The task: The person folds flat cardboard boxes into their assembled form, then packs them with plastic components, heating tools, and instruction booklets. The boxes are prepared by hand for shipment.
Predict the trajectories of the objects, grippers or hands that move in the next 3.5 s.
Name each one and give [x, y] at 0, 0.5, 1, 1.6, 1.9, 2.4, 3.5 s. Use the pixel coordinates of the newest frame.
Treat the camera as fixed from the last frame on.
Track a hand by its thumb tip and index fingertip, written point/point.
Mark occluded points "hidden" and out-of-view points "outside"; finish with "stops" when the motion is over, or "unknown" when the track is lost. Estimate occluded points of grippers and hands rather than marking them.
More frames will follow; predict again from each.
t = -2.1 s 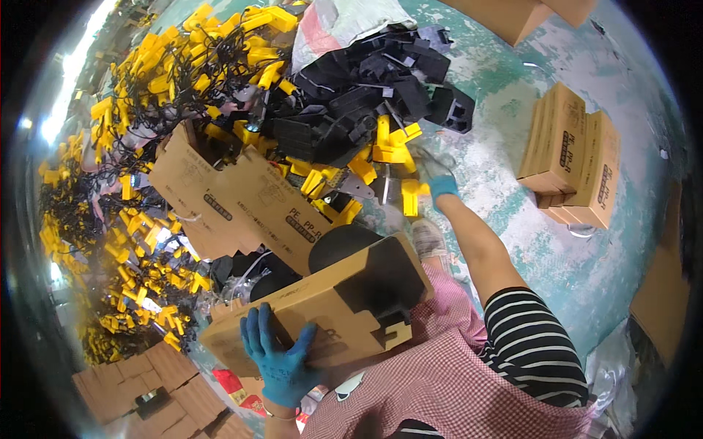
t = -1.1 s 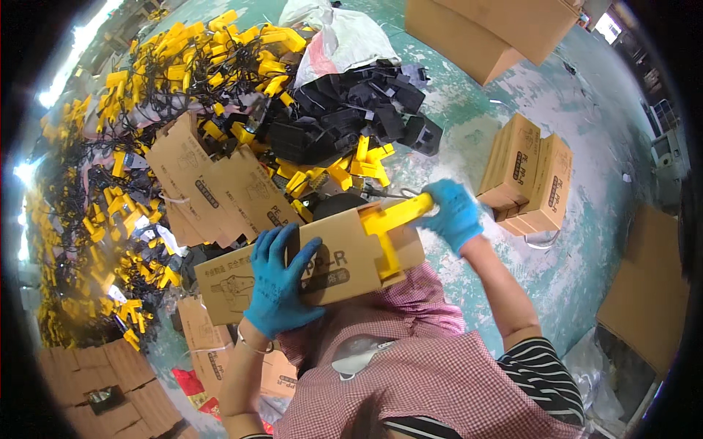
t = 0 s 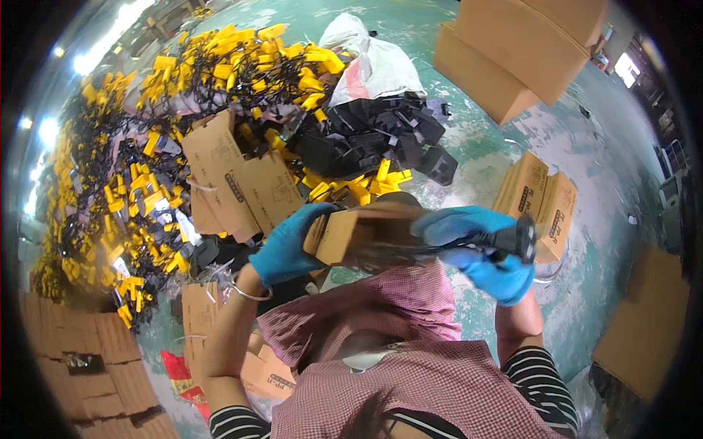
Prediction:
brown printed cardboard box: [357, 236] [344, 230] [351, 258] [329, 249] [328, 244] [318, 242] [309, 252]
yellow heating tool with cord: [450, 244] [325, 237] hidden hidden hidden hidden hidden
small clear bag of parts: hidden hidden hidden [262, 310] [237, 281] [320, 249] hidden
left hand: [334, 263]/[332, 206] [329, 290]/[304, 241] [323, 288]/[305, 242] [271, 316]/[261, 315] [249, 290]/[219, 277] [288, 257]/[271, 224] [295, 284]/[286, 269]
right hand: [446, 264]/[439, 240] [376, 236]/[364, 226] [365, 253]/[348, 241] [377, 259]/[346, 235] [434, 210]/[416, 180] [347, 231]/[341, 190] [334, 273]/[314, 239]

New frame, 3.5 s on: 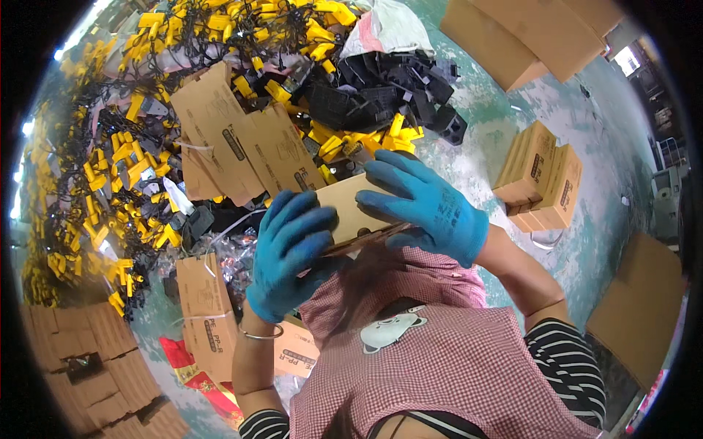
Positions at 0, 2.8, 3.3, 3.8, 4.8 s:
brown printed cardboard box: [354, 214] [493, 187] [575, 134] [498, 105] [492, 120]
left hand: [334, 255]/[329, 237] [405, 227]/[423, 201] [324, 222]/[322, 198] [272, 245]/[265, 224] unknown
right hand: [384, 238]/[362, 198] [522, 204]/[499, 202] [574, 175]/[574, 165] [519, 150]/[532, 139] [479, 115]/[477, 124]

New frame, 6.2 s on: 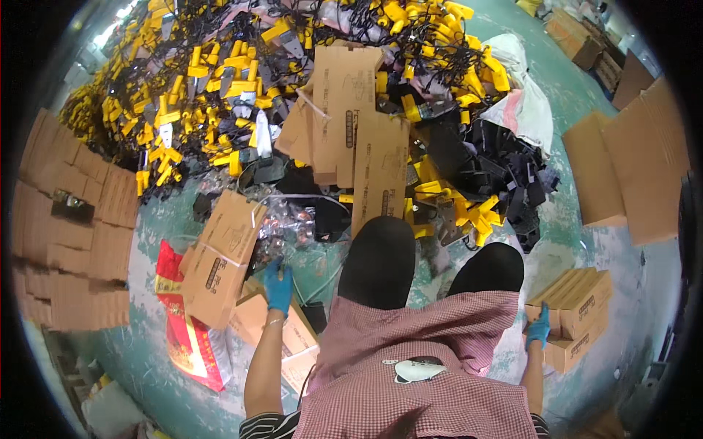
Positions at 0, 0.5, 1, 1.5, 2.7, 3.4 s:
brown printed cardboard box: [380, 170] [380, 170] [425, 171] [413, 159] [455, 282] [462, 311]
left hand: [293, 265]/[284, 255] [352, 207]/[356, 200] [431, 213]/[413, 177] [364, 179]/[360, 167] [410, 282]/[407, 229] [427, 324]/[431, 256]
right hand: [537, 321]/[545, 302] [557, 282]/[575, 258] [517, 260]/[530, 231] [475, 187]/[499, 166] [466, 285]/[464, 242] [463, 308]/[483, 262]

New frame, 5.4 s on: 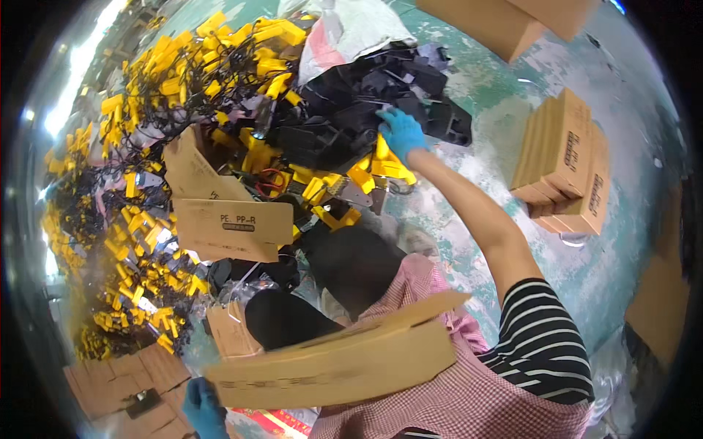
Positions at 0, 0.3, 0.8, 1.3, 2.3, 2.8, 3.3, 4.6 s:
brown printed cardboard box: [335, 362] [343, 342] [341, 300] [307, 294] [309, 299] [308, 308] [302, 303] [313, 321]
yellow heating tool with cord: hidden hidden [390, 159] [390, 159] [390, 159] [393, 153] [380, 173] [545, 192]
black tool stand: hidden [411, 107] [481, 164] [408, 223] hidden hidden hidden hidden
left hand: [192, 380]/[200, 379] [324, 377]/[305, 347] [352, 352]/[308, 296] [325, 342]/[282, 294] [322, 346]/[290, 301] [324, 362]/[282, 322] [324, 360]/[279, 318] [335, 351]/[303, 321]
right hand: [386, 133]/[384, 118] [392, 124]/[397, 121] [502, 185]/[502, 182] [430, 232]/[439, 238] [370, 284]/[367, 270] [381, 154]/[384, 146] [380, 144]/[379, 143] [630, 202]/[628, 179]

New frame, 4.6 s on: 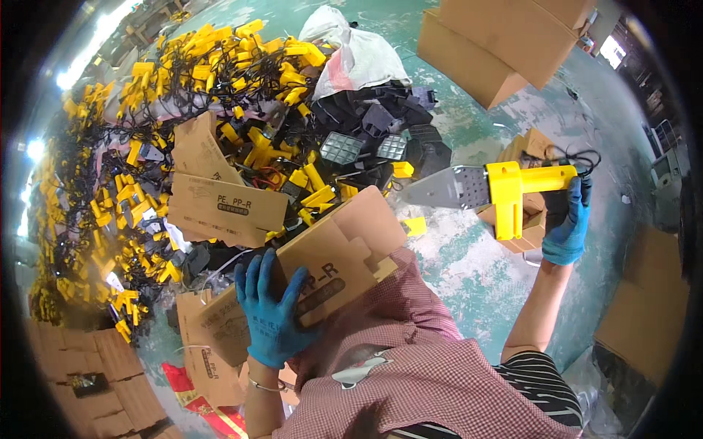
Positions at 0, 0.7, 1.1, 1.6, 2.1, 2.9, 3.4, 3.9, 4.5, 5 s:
brown printed cardboard box: [308, 274] [315, 281] [326, 281] [337, 296] [330, 253] [316, 255] [328, 234] [320, 273] [323, 252] [286, 257]
yellow heating tool with cord: [503, 187] [380, 223] [431, 228] [411, 224] [473, 268] hidden hidden hidden hidden hidden
small clear bag of parts: hidden hidden hidden hidden hidden hidden hidden [241, 301] [220, 283] [298, 267]
left hand: [322, 314]/[302, 267] [336, 320]/[327, 268] [345, 319]/[346, 259] [345, 320]/[351, 261] [318, 281]/[304, 232] [320, 301]/[287, 264] [304, 303]/[302, 299] [244, 290]/[244, 291] [224, 291]/[214, 289] [269, 289]/[238, 256]
right hand: [571, 181]/[568, 167] [402, 199]/[394, 201] [396, 247]/[390, 238] [413, 207]/[394, 209] [417, 306]/[384, 289] [338, 260]/[330, 256] [350, 271]/[338, 261] [343, 296]/[342, 284] [337, 294]/[328, 276] [355, 248]/[345, 199]

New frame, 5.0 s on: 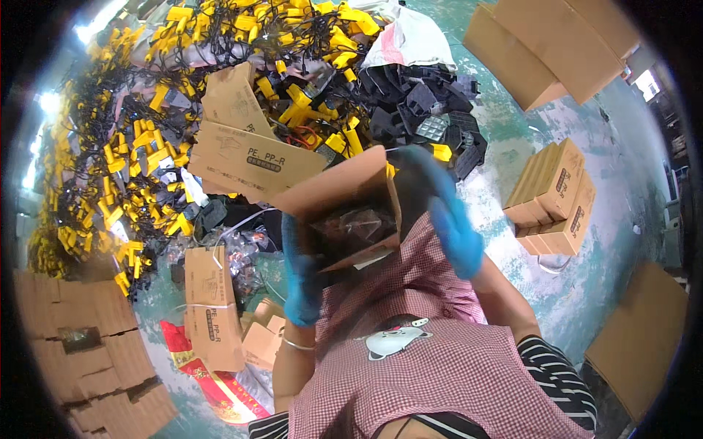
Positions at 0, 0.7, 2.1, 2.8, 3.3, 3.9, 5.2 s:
brown printed cardboard box: [343, 214] [344, 224] [345, 221] [366, 233] [387, 236] [395, 238] [576, 216]
left hand: [317, 247]/[283, 208] [323, 263]/[316, 227] [301, 236]/[295, 195] [333, 213]/[338, 192] [356, 226]/[364, 203] [352, 241]/[364, 215] [390, 246]/[402, 233]
right hand: [420, 215]/[413, 164] [390, 239]/[363, 203] [393, 229]/[392, 210] [389, 283]/[389, 270] [387, 270]/[388, 252] [414, 267]/[394, 261] [582, 249]/[581, 245]

